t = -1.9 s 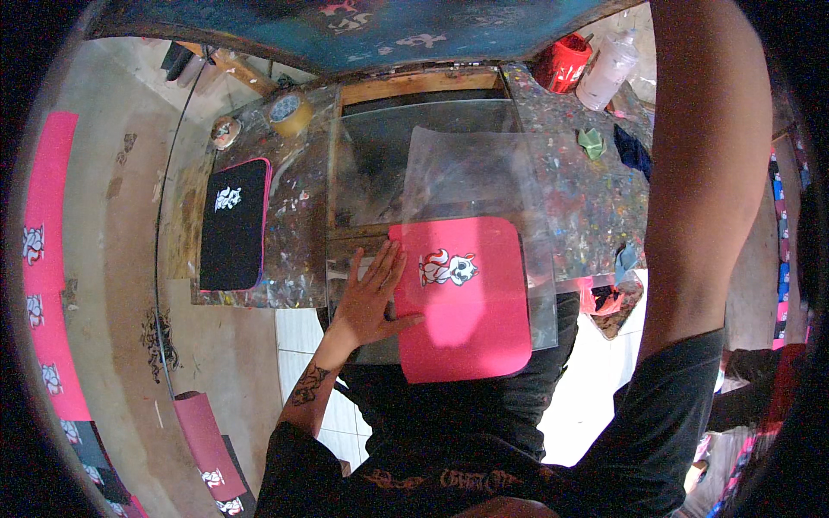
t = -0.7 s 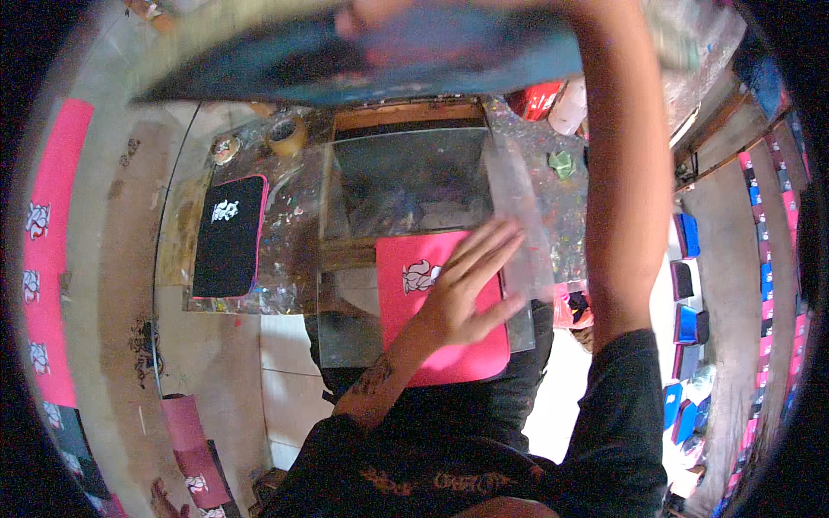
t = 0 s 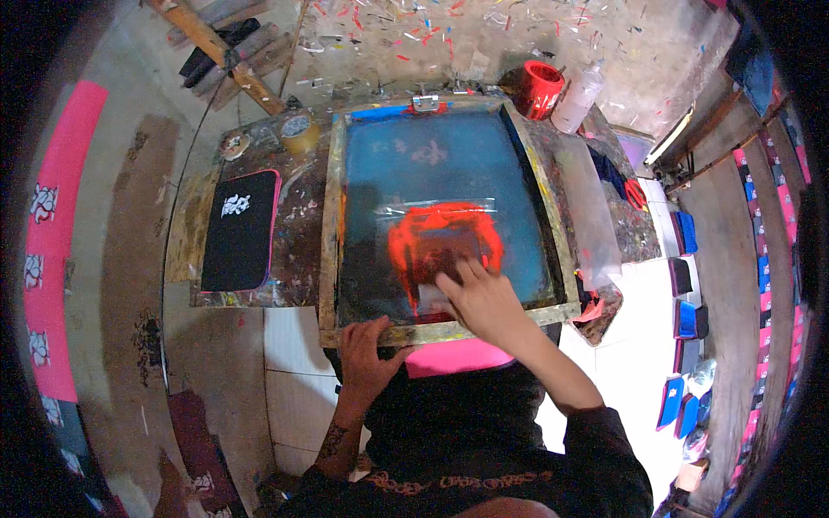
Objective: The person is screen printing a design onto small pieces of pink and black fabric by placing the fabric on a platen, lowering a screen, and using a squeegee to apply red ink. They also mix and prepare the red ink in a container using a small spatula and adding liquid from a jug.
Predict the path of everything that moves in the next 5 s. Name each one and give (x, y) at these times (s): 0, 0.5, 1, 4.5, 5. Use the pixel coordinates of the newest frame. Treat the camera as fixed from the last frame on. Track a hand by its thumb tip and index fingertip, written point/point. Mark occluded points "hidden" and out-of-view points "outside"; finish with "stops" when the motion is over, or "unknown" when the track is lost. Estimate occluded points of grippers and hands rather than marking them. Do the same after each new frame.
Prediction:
black fabric piece with cat print: (240, 232) (240, 232) (240, 232) hidden (458, 295)
left hand: (409, 350)/(382, 320) (413, 354)/(378, 320) (388, 337)/(346, 302) unknown
right hand: (438, 297)/(444, 274) (438, 290)/(441, 273) (440, 338)/(445, 280) unknown

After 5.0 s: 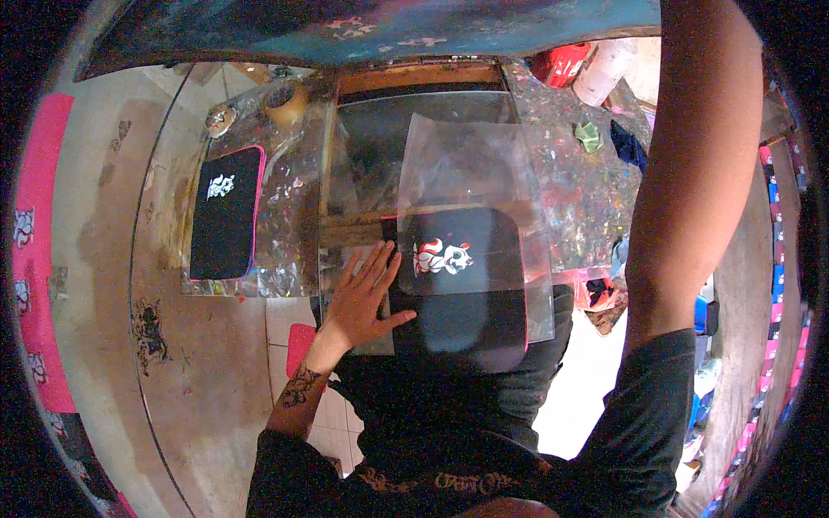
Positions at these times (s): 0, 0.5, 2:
wooden printing screen with blue mesh: hidden (390, 7) (435, 201)
black fabric piece with cat print: (459, 290) (457, 291) (446, 364)
left hand: (414, 315)/(399, 252) (416, 301)/(399, 243) (405, 353)/(362, 312)

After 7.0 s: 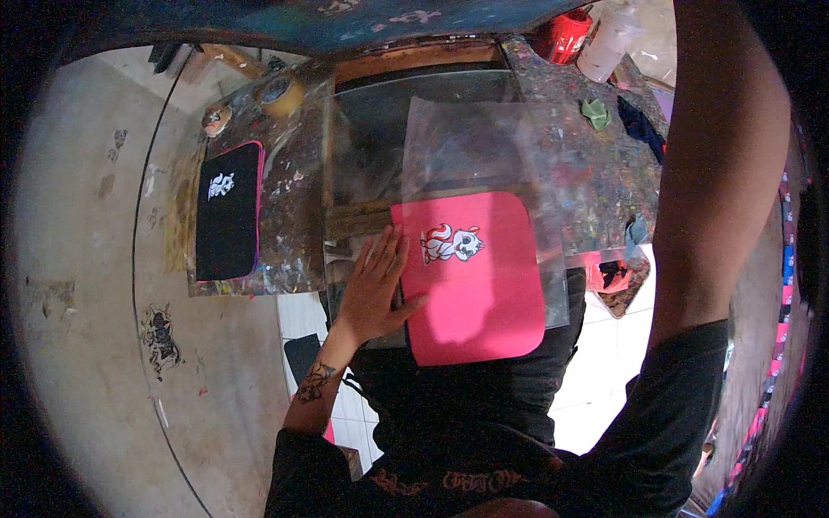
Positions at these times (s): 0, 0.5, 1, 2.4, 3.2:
wooden printing screen with blue mesh: hidden hidden outside (439, 184) (339, 57)
clear plastic alignment sheet: (477, 175) (477, 175) (533, 172) (613, 183) (613, 183)
left hand: (427, 298)/(405, 234) (425, 296)/(405, 235) (545, 278)/(551, 221) (411, 338)/(373, 304) (432, 223)/(423, 195)

